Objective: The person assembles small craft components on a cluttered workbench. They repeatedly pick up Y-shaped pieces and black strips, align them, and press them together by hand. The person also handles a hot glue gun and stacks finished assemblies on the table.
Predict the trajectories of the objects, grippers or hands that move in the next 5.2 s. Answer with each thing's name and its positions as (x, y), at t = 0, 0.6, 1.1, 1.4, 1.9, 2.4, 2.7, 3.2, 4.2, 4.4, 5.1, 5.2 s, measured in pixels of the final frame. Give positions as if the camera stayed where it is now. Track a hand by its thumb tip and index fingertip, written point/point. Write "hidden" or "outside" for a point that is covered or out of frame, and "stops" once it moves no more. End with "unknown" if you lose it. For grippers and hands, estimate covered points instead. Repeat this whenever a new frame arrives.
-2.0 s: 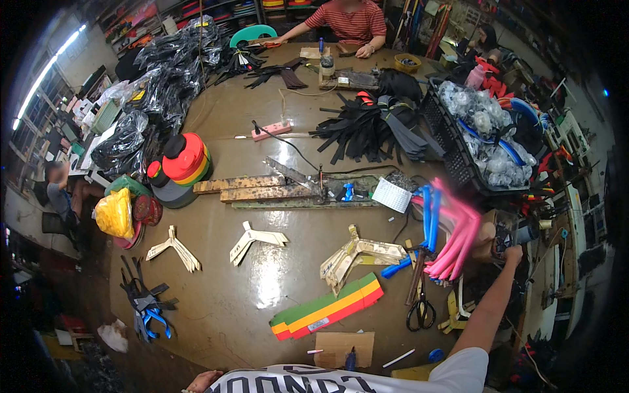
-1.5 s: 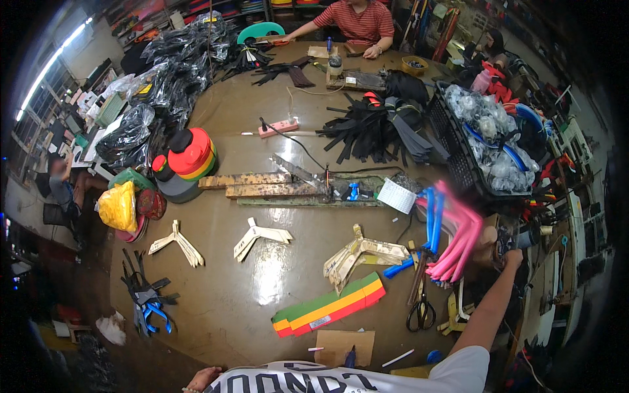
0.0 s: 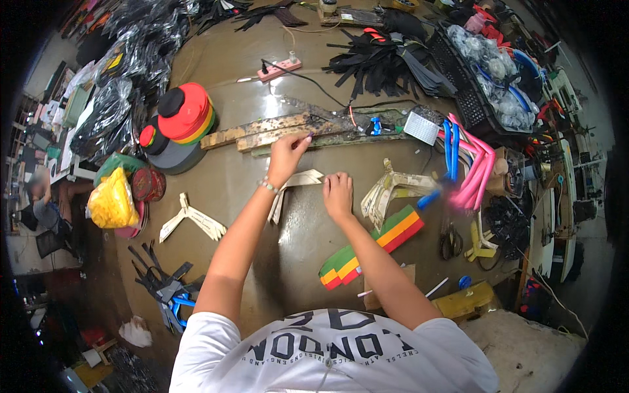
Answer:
short dark webbing strip: (309, 137) (339, 120) stops
left hand: (309, 140)/(306, 136) (341, 122)/(338, 118) (342, 124)/(340, 118) (340, 125)/(339, 118) (339, 120)/(337, 117) (340, 124)/(338, 117) stops

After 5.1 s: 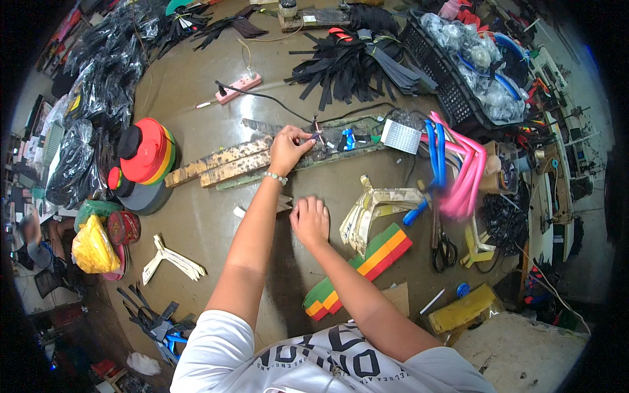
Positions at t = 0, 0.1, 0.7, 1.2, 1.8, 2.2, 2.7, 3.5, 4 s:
short dark webbing strip: (309, 140) (310, 138) (309, 139) (303, 141) (303, 137) (304, 135) (289, 185) hidden hidden
left hand: (312, 142)/(308, 136) (312, 143)/(308, 136) (314, 144)/(307, 136) (308, 147)/(305, 135) (303, 142)/(299, 138) (303, 138)/(300, 137) (285, 188)/(289, 195) (341, 286)/(342, 283) (315, 294)/(317, 290)
right hand: (296, 210)/(300, 206) (296, 210)/(300, 206) (295, 208)/(300, 206) (297, 207)/(301, 205) (295, 209)/(301, 205) (295, 208)/(300, 204) (308, 200)/(301, 204) (502, 198)/(497, 200) (495, 176)/(498, 178)

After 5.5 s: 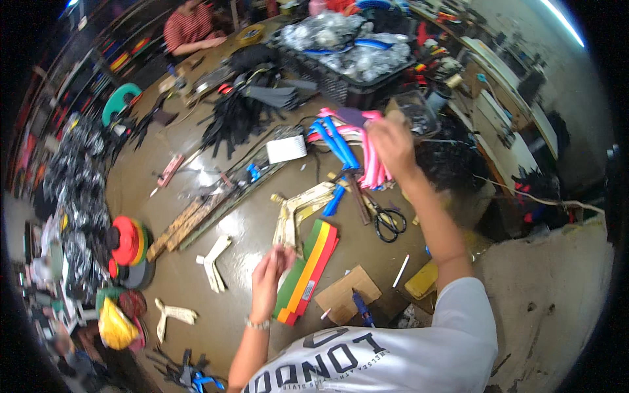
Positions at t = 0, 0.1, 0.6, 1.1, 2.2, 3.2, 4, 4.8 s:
purple webbing roll: (352, 118) (300, 170) (277, 240) (282, 254) (419, 117) hidden hidden hidden
small purple webbing piece: hidden hidden hidden hidden (289, 261) (216, 199) (226, 200) (228, 188)
small stack of cream Y-shaped pieces: (211, 260) (211, 260) (211, 260) (211, 260) (211, 260) (211, 260) (211, 260) (195, 277)
left hand: (274, 256)/(282, 245) (263, 234)/(279, 219) (260, 238)/(262, 230) (275, 252)/(269, 254) (294, 262)/(295, 254) (215, 205)/(216, 206) (226, 192)/(225, 197) (211, 284)/(203, 280)
right hand: (371, 135)/(369, 128) (325, 189)/(314, 174) (262, 236)/(258, 227) (279, 250)/(278, 243) (389, 134)/(384, 145) (252, 269)/(252, 263) (254, 272)/(252, 266) (312, 204)/(302, 184)

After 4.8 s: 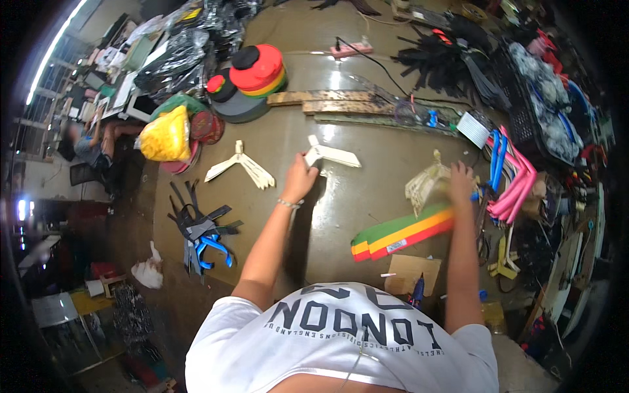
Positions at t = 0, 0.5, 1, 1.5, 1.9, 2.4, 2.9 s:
small stack of cream Y-shaped pieces: (322, 153) (240, 153) (309, 141) (396, 166) (357, 150) (340, 206) (431, 228)
slim stack of cream Y-shaped pieces: (240, 161) (246, 168) (305, 149) (375, 164) (337, 150) (321, 201) (409, 216)
large stack of yellowed Y-shaped pieces: (432, 177) (429, 184) (418, 175) (389, 169) (350, 144) (334, 197) (421, 218)
stack of green-yellow-red striped straps: (405, 234) (405, 234) (405, 234) (405, 234) (388, 237) (401, 236) (406, 237)
left hand: (311, 168)/(305, 159) (236, 167)/(227, 158) (300, 150)/(295, 145) (376, 166)/(375, 141) (339, 154)/(335, 143) (321, 204)/(321, 193) (377, 228)/(386, 201)
right hand: (446, 184)/(452, 163) (441, 191)/(442, 173) (429, 184)/(437, 172) (392, 169)/(392, 161) (396, 207)/(404, 198) (435, 204)/(434, 198) (409, 225)/(419, 202)

